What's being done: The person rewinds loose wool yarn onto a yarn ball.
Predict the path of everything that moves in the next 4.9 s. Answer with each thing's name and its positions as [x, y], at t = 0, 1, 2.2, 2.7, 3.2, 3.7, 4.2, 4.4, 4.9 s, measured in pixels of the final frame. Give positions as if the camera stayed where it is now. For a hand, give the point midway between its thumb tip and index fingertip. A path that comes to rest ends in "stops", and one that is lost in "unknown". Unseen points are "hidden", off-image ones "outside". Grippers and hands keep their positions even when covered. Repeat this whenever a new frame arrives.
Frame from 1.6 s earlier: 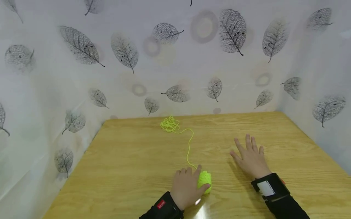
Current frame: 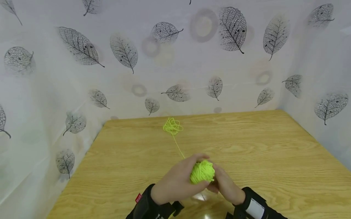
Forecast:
neon yellow yarn ball: [202, 173] [190, 151] [191, 163] [198, 173] [195, 172] [182, 142] [173, 139] [172, 140] [181, 155]
left hand: [210, 170] [192, 149] [194, 163] [198, 173] [194, 169] [179, 143] [174, 138] [174, 140] [184, 155]
right hand: [208, 170] [194, 183] [219, 158] [217, 142] [208, 141] [191, 157] [190, 166] [192, 166] [201, 163]

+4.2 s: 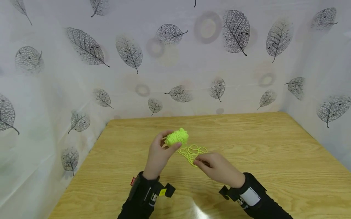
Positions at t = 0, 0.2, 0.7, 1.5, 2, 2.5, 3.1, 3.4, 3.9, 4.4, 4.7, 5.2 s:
neon yellow yarn ball: [177, 138] [175, 139] [184, 155] [198, 178] [188, 149] [180, 138] [180, 141] [187, 151] [199, 173] [193, 162] [185, 146] [178, 136]
left hand: [177, 137] [177, 139] [187, 154] [197, 174] [185, 147] [179, 137] [181, 140] [190, 150] [199, 170] [191, 159] [181, 144] [177, 135]
right hand: [193, 165] [195, 165] [205, 162] [208, 149] [197, 154] [189, 165] [196, 173] [204, 166] [215, 149] [207, 148] [200, 154] [193, 170]

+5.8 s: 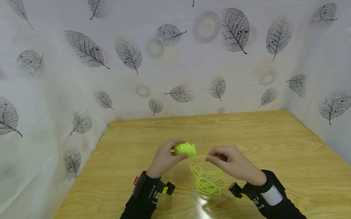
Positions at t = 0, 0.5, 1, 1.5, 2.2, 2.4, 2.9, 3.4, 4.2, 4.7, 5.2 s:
neon yellow yarn ball: [185, 150] [198, 168] [196, 164] [188, 145] [188, 151] [189, 156] [199, 177] [189, 161] [180, 142] [182, 149] [192, 165]
left hand: [187, 149] [199, 166] [194, 160] [187, 144] [189, 151] [192, 156] [200, 174] [186, 157] [180, 141] [184, 148] [195, 164]
right hand: [207, 160] [218, 147] [203, 151] [195, 169] [211, 164] [215, 159] [220, 150] [204, 159] [198, 175] [207, 169] [216, 158]

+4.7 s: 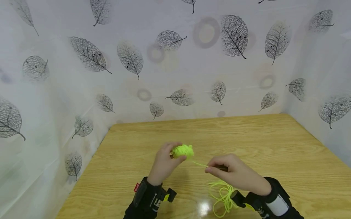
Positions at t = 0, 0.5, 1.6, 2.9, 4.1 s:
neon yellow yarn ball: [183, 151] [193, 167] [195, 161] [197, 161] [197, 165]
left hand: [184, 151] [196, 167] [192, 159] [198, 159] [194, 161]
right hand: [207, 172] [216, 160] [201, 163] [207, 170] [207, 155]

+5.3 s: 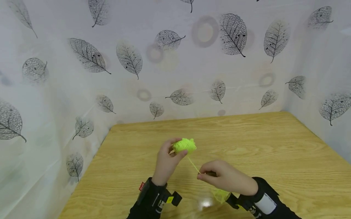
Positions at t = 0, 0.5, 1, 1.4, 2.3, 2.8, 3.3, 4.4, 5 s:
neon yellow yarn ball: [184, 146] [198, 162] [205, 176] [205, 183] [184, 147] [174, 138] [179, 139] [206, 176] [198, 165]
left hand: [185, 145] [199, 160] [205, 174] [203, 180] [178, 145] [170, 138] [176, 140] [204, 172] [193, 160]
right hand: [198, 180] [213, 165] [218, 157] [220, 154] [205, 161] [197, 177] [200, 186] [232, 148] [207, 156]

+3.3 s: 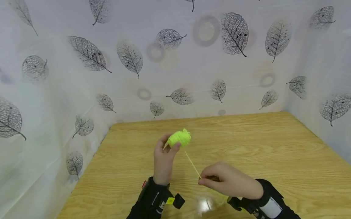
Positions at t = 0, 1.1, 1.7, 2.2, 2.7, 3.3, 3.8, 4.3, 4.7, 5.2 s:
neon yellow yarn ball: [179, 139] [207, 176] [199, 165] [190, 147] [177, 138] [172, 137] [192, 150] [206, 170] [204, 169] [191, 148]
left hand: [177, 139] [205, 172] [194, 160] [185, 144] [172, 137] [169, 137] [191, 148] [205, 166] [200, 164] [188, 145]
right hand: [200, 185] [233, 148] [207, 155] [197, 167] [197, 178] [205, 189] [216, 170] [226, 148] [216, 148] [202, 162]

